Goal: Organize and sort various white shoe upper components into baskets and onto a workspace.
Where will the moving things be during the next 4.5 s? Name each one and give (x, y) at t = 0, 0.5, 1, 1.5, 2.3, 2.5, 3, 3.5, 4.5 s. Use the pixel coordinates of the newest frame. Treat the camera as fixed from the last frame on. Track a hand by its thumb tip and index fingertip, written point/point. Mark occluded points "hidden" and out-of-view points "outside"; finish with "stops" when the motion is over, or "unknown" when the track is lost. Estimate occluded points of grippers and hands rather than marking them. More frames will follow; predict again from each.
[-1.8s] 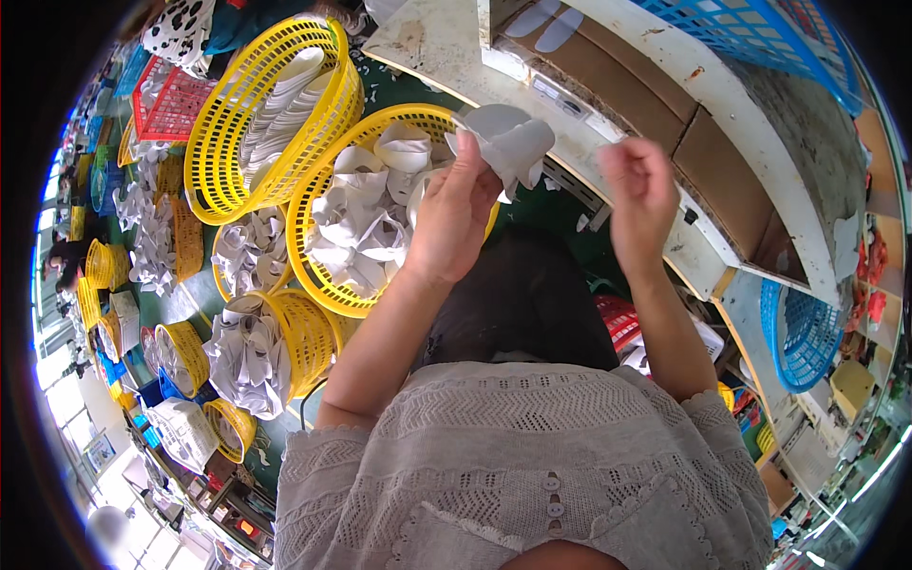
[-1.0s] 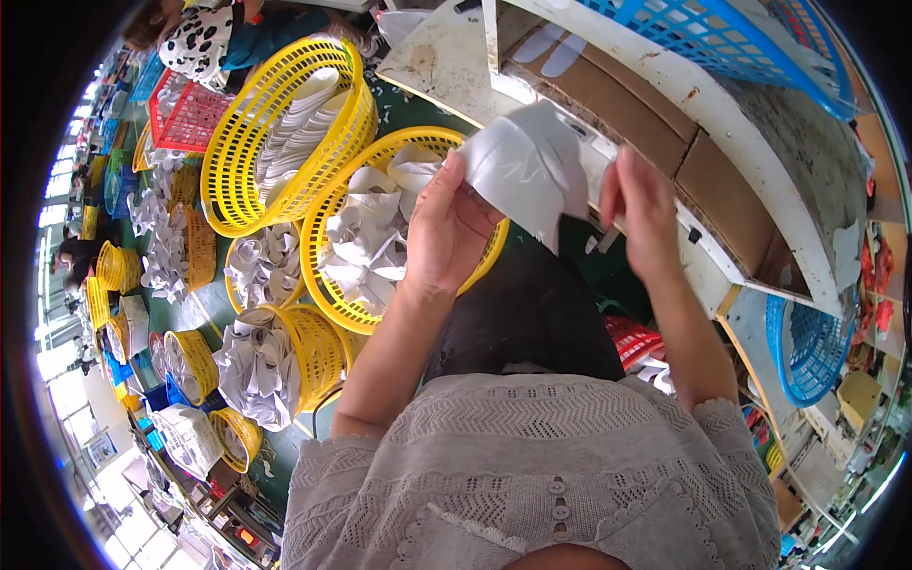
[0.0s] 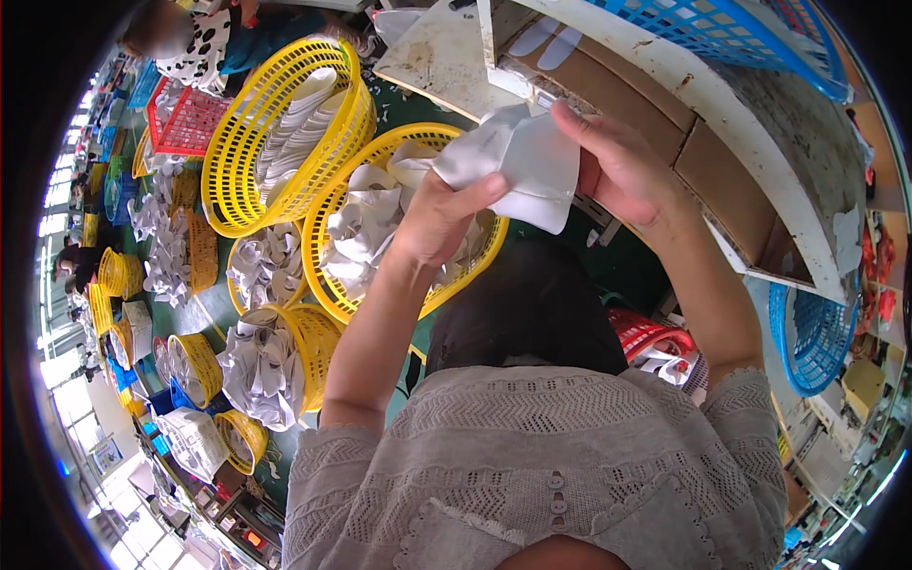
white shoe upper: (516, 164) (512, 180) (505, 176) (486, 173) (429, 196) (435, 226) (372, 247) (364, 236) (364, 236)
left hand: (486, 171)/(496, 135) (491, 164)/(500, 155) (484, 179)/(494, 162) (471, 200)/(474, 167) (416, 202)/(432, 180) (406, 197)/(417, 202) (387, 261)/(368, 253) (400, 245)/(386, 234) (644, 216)/(653, 217)
right hand: (570, 102)/(536, 136) (560, 160)/(532, 167) (569, 166)/(539, 170) (563, 159)/(533, 175) (491, 199)/(486, 212) (498, 211)/(499, 216) (579, 311)/(572, 319) (865, 155)/(858, 148) (715, 250)/(734, 226)

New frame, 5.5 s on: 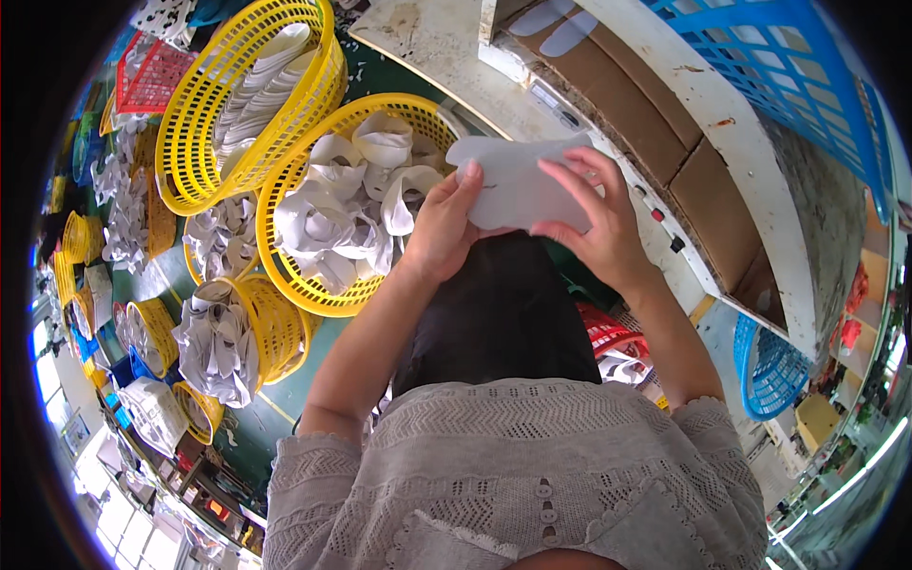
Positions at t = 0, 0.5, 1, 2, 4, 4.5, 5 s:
small stack of white strips: (516, 182) (496, 172) (449, 200) (465, 152) (470, 175) (463, 206) (476, 212)
white oval strip: hidden (592, 130) (608, 48) (591, 46) stops
white oval strip: hidden hidden hidden (579, 127) (616, 69) stops
white oval strip: hidden hidden hidden hidden (612, 90) (664, 91) (638, 96)
left hand: (476, 164)/(507, 171) (457, 168)/(475, 167) (409, 201)/(428, 200) (425, 165)/(451, 164) (431, 172)/(453, 177) (418, 202)/(440, 206) (436, 206)/(455, 213)
right hand: (540, 224)/(545, 169) (637, 129)/(627, 133) (595, 73)/(601, 62) (624, 121)/(613, 124) (686, 141)/(676, 136) (713, 146)/(716, 138) (679, 101)/(678, 86)

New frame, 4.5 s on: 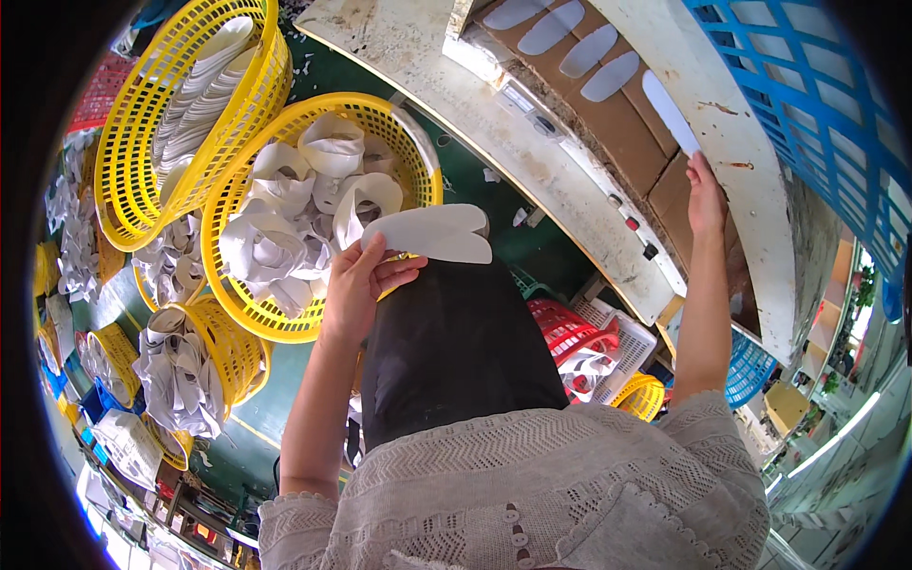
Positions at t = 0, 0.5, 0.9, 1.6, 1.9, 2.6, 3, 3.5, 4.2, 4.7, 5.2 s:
small stack of white strips: (428, 234) (443, 240) (457, 229) hidden hidden hidden hidden hidden hidden hidden hidden
large bunch of white strips: hidden hidden hidden hidden hidden hidden hidden (757, 65) (772, 68) hidden (838, 359)
white oval strip: (670, 113) (631, 108) stops
white oval strip: hidden hidden hidden (582, 155) (667, 130) (644, 127) stops
white oval strip: hidden hidden hidden (441, 179) (389, 164) (520, 212) (660, 145) (668, 160) stops
left hand: (377, 234)/(401, 234) (398, 237)/(419, 241) (411, 224)/(432, 230) (413, 224)/(412, 219) (400, 213)/(401, 213) (514, 253)/(523, 259) (505, 261)/(508, 252) (424, 244)/(434, 224) (843, 262)/(886, 241) (860, 277)/(907, 265) (762, 499)/(835, 370)
right hand: (695, 154)/(698, 145) (658, 101)/(657, 85) (667, 87)/(676, 72) (621, 186)/(614, 184) (666, 146)/(663, 148) (566, 202)/(555, 206) (667, 139)/(668, 145) (655, 156)/(663, 151) unknown

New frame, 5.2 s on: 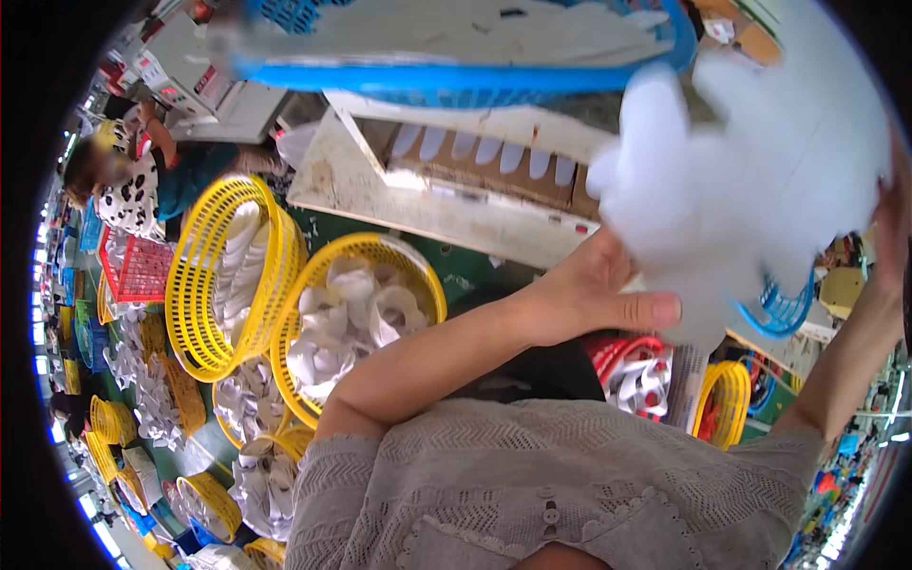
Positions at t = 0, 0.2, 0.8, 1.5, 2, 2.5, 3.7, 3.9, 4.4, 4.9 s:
large bunch of white strips: (734, 178) (616, 249) (457, 306) (484, 314) (486, 305) (488, 310) (513, 301) (501, 299) (460, 315) (469, 315)
white oval strip: hidden hidden (608, 212) (595, 167) (601, 171) (593, 168) (594, 183) stops
white oval strip: hidden hidden hidden hidden hidden hidden hidden (544, 310) (620, 179) (619, 180)
left hand: (670, 331)/(667, 180) (528, 259)/(560, 256) (430, 331)/(434, 315) (455, 341)/(457, 325) (459, 324)/(463, 311) (461, 326)/(465, 313) (483, 296)/(499, 286) (483, 281)/(489, 277) (447, 305)/(456, 297) (450, 306)/(464, 300)

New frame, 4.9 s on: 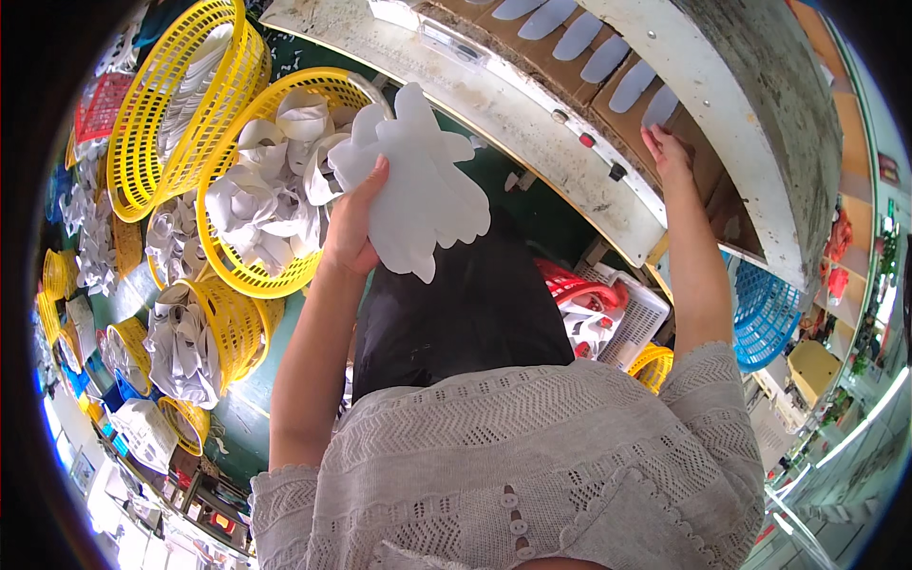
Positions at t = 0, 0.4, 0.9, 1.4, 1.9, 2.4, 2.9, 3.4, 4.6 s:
large bunch of white strips: (410, 181) (427, 179) (457, 191) (473, 181) (406, 175) (440, 175) (480, 188) (489, 182) (451, 157)
white oval strip: hidden hidden hidden (484, 218) (677, 145) (677, 132) stops
left hand: (380, 159)/(406, 159) (378, 142)/(431, 150) (387, 118)/(467, 130) (454, 151)/(472, 140) (384, 157)/(396, 151) (415, 156)/(425, 153) (413, 121)/(486, 141) (430, 118)/(497, 140) (456, 166)/(453, 144)
right hand: (651, 123)/(654, 125) (617, 112)/(621, 109) (435, 161)/(436, 116) (521, 235)/(526, 227) (715, 121)/(713, 113) (694, 106)/(697, 99) (461, 187)/(454, 145) (467, 179)/(478, 141) (687, 168)/(689, 175)

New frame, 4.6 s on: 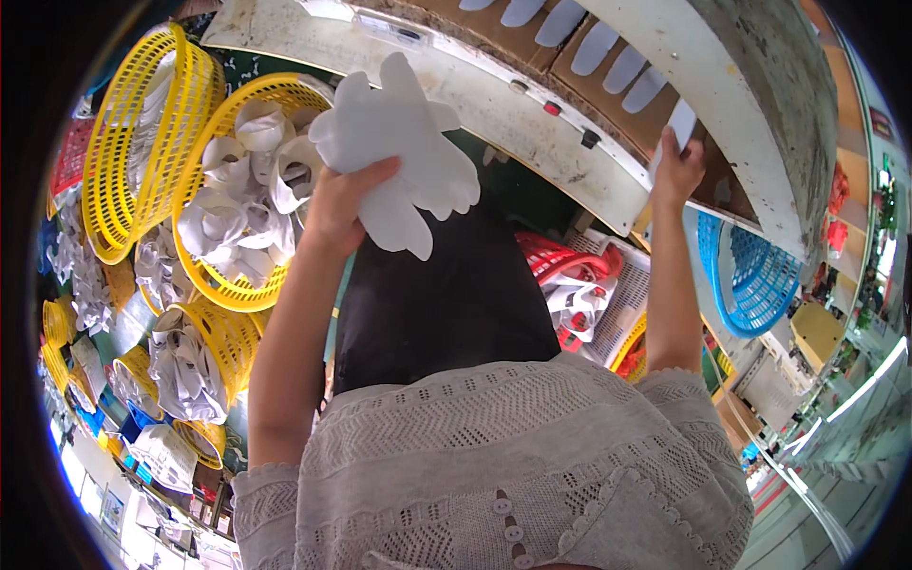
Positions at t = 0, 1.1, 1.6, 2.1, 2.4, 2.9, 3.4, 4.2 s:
large bunch of white strips: (393, 154) (402, 177) (437, 163) (424, 176) (475, 173) (454, 200) (424, 208) (421, 177)
white oval strip: (674, 138) (666, 120) stops
left hand: (398, 163)/(395, 138) (389, 166)/(402, 149) (456, 191)/(453, 149) (436, 190)/(434, 160) (484, 191)/(484, 164) (457, 223)/(465, 193) (424, 227)/(422, 190) (391, 166)/(448, 170)
right hand: (666, 128)/(670, 136) (473, 240)/(451, 189) (504, 147)/(492, 158) (716, 152)/(710, 142) (509, 227)/(499, 213) (706, 166)/(703, 156) (673, 149)/(681, 138) (439, 259)/(433, 190)

